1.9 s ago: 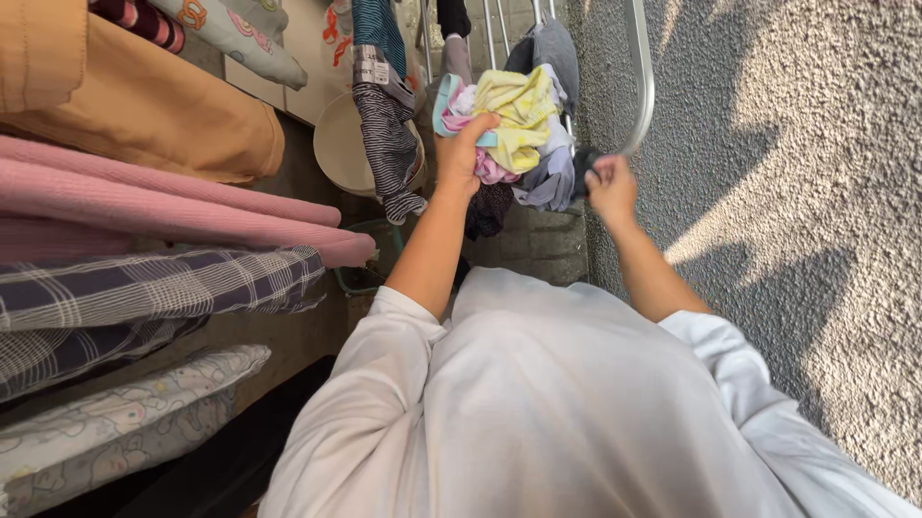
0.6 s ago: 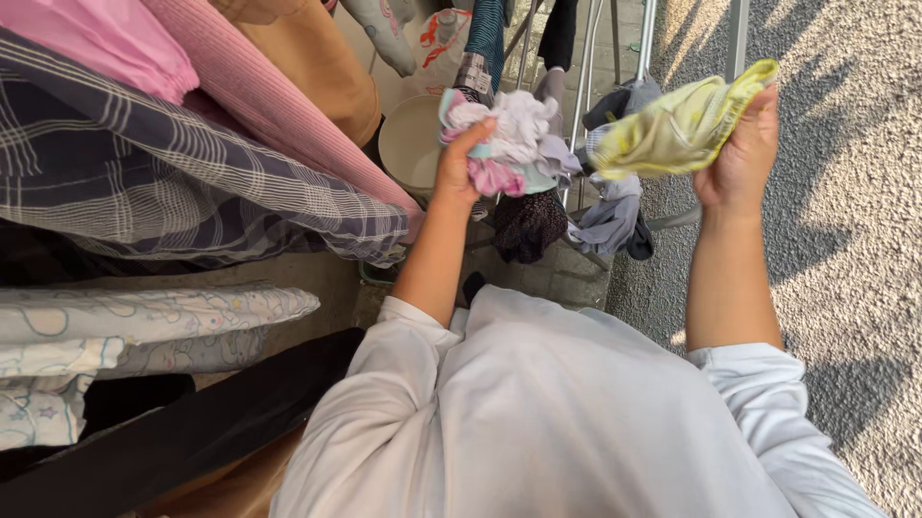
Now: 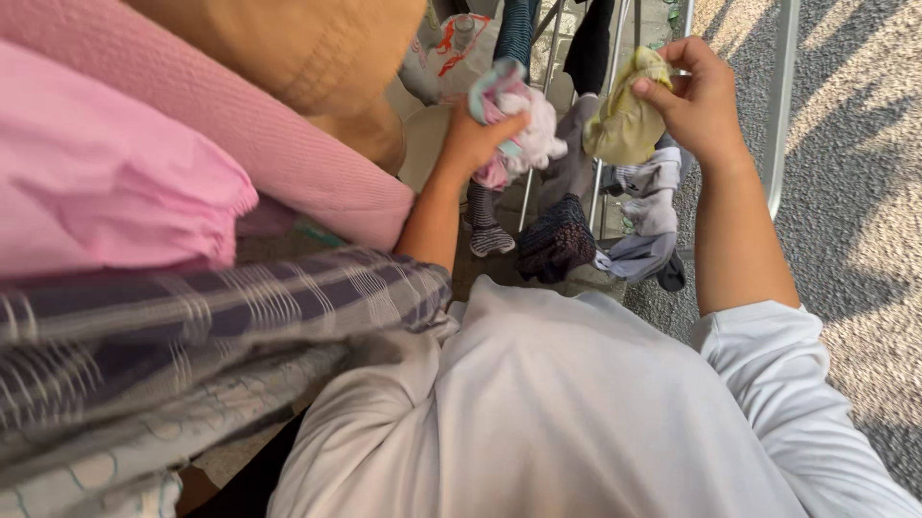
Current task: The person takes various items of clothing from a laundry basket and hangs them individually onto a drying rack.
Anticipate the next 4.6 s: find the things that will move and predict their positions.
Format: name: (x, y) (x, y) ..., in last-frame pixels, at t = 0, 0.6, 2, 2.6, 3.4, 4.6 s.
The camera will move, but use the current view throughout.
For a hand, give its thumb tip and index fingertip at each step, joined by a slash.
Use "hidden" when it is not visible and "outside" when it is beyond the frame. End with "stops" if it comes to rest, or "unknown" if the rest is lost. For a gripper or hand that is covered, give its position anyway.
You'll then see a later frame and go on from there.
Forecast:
yellow underwear: (628, 115) (627, 61) (571, 90) (599, 121) (592, 74) (689, 89)
pink striped underwear with blue trim: (494, 118) (574, 129) (494, 86) (529, 115) (494, 85) (576, 114)
white underwear: (536, 129) (592, 166) (505, 143) (505, 163) (485, 147) (586, 164)
left hand: (524, 118)/(517, 91) (591, 149)/(595, 87) (483, 108)/(486, 55) (519, 141)/(530, 95) (493, 118)/(496, 70) (586, 134)/(591, 99)
right hand: (639, 84)/(656, 63) (608, 45)/outside (626, 115)/(627, 102) (626, 71)/(628, 75) (661, 50)/(658, 19) (729, 47)/(711, 15)

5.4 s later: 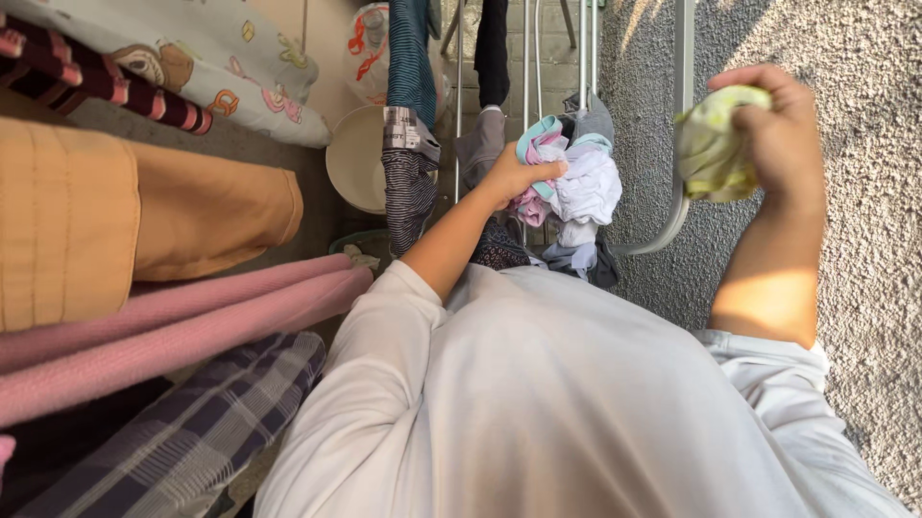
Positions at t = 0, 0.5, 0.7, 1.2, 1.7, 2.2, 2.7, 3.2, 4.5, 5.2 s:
yellow underwear: (717, 144) (676, 167) (675, 171) (673, 173) (709, 157) (539, 106) (417, 151) (451, 178) (462, 192) (463, 191)
pink striped underwear with blue trim: (537, 165) (523, 164) (512, 165) (518, 78) (582, 144) (569, 140) stops
white underwear: (585, 181) (573, 181) (570, 181) (567, 178) (573, 190) stops
left hand: (563, 171)/(563, 145) (539, 187)/(549, 151) (527, 183)/(536, 152) (541, 120)/(524, 67) (613, 169)/(607, 122) (507, 106)/(497, 69) (383, 136)/(382, 128) (451, 201)/(447, 196) (479, 228)/(463, 226) (475, 224)/(463, 226)
right hand: (736, 113)/(721, 79) (587, 198)/(609, 167) (586, 199)/(602, 153) (587, 196)/(584, 164) (706, 109)/(714, 100) (580, 60)/(585, 39) (453, 152)/(461, 134) (434, 153)/(435, 153) (461, 155)/(464, 148) (485, 169)/(483, 171)

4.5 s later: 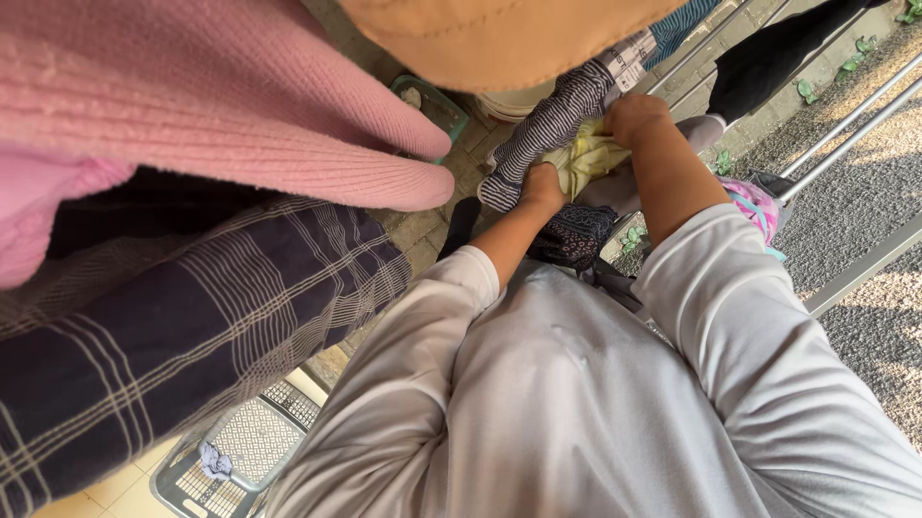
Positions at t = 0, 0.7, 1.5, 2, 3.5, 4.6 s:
pink striped underwear with blue trim: (749, 211) (749, 211) (749, 211) (746, 213) (749, 108) (748, 12)
left hand: (562, 196)/(550, 181) (559, 187)/(546, 178) (563, 189)/(548, 164) (662, 151)/(674, 133) (697, 58)/(710, 39) outside
right hand: (612, 121)/(618, 115) (620, 154)/(614, 153) (639, 113)/(638, 111) (742, 249)/(763, 227) (887, 128)/(903, 95) (879, 88)/(901, 95)

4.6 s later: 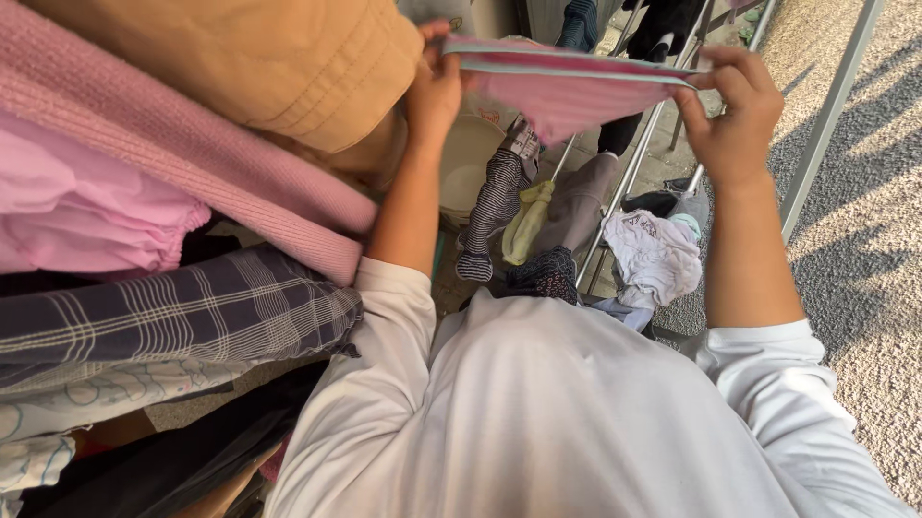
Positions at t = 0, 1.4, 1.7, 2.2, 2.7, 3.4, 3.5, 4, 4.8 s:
pink striped underwear with blue trim: (569, 89) (576, 189) (575, 180) (631, 114) (577, 149) (570, 151) (569, 149) (575, 141) (590, 135)
left hand: (458, 53)/(453, 35) (563, 135)/(560, 125) (553, 111)/(558, 124) (568, 139)/(584, 140) (546, 173)/(546, 174) (558, 185)/(542, 181) (558, 186)/(549, 185) (561, 186)/(551, 162) (642, 250)/(652, 223)
right hand: (672, 99)/(687, 98) (599, 169)/(605, 122) (611, 174)/(611, 162) (631, 71)/(624, 69) (560, 119)/(561, 111) (589, 114)/(589, 99) (581, 115)/(583, 100) (645, 102)/(647, 86) (698, 226)/(702, 224)

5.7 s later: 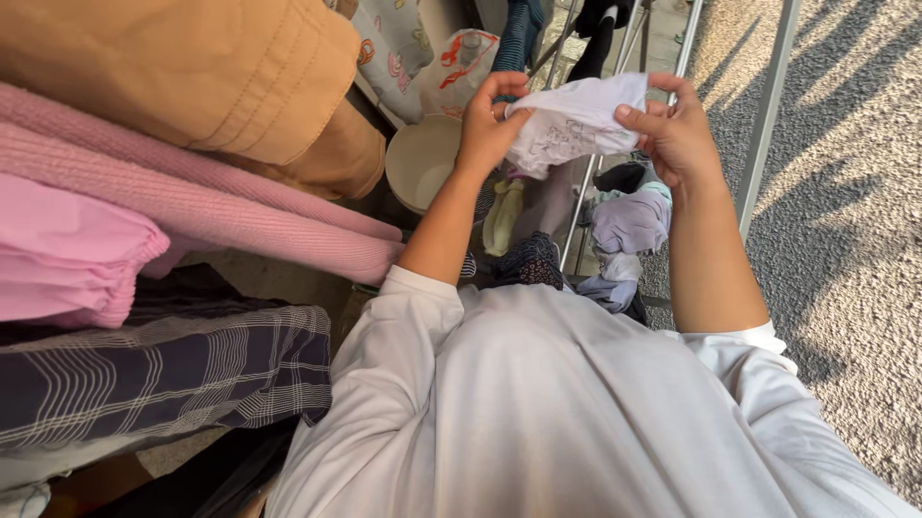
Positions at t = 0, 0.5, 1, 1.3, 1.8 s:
white underwear: (573, 121) (546, 131) (535, 153) (529, 152) (498, 135)
left hand: (530, 113)/(525, 87) (525, 143)/(517, 126) (490, 148)/(470, 107) (466, 137)/(462, 97) (494, 104)/(490, 74)
right hand: (618, 112)/(641, 76) (595, 108)/(607, 92) (568, 126)/(578, 97) (595, 160)/(571, 134) (505, 198)/(510, 160)

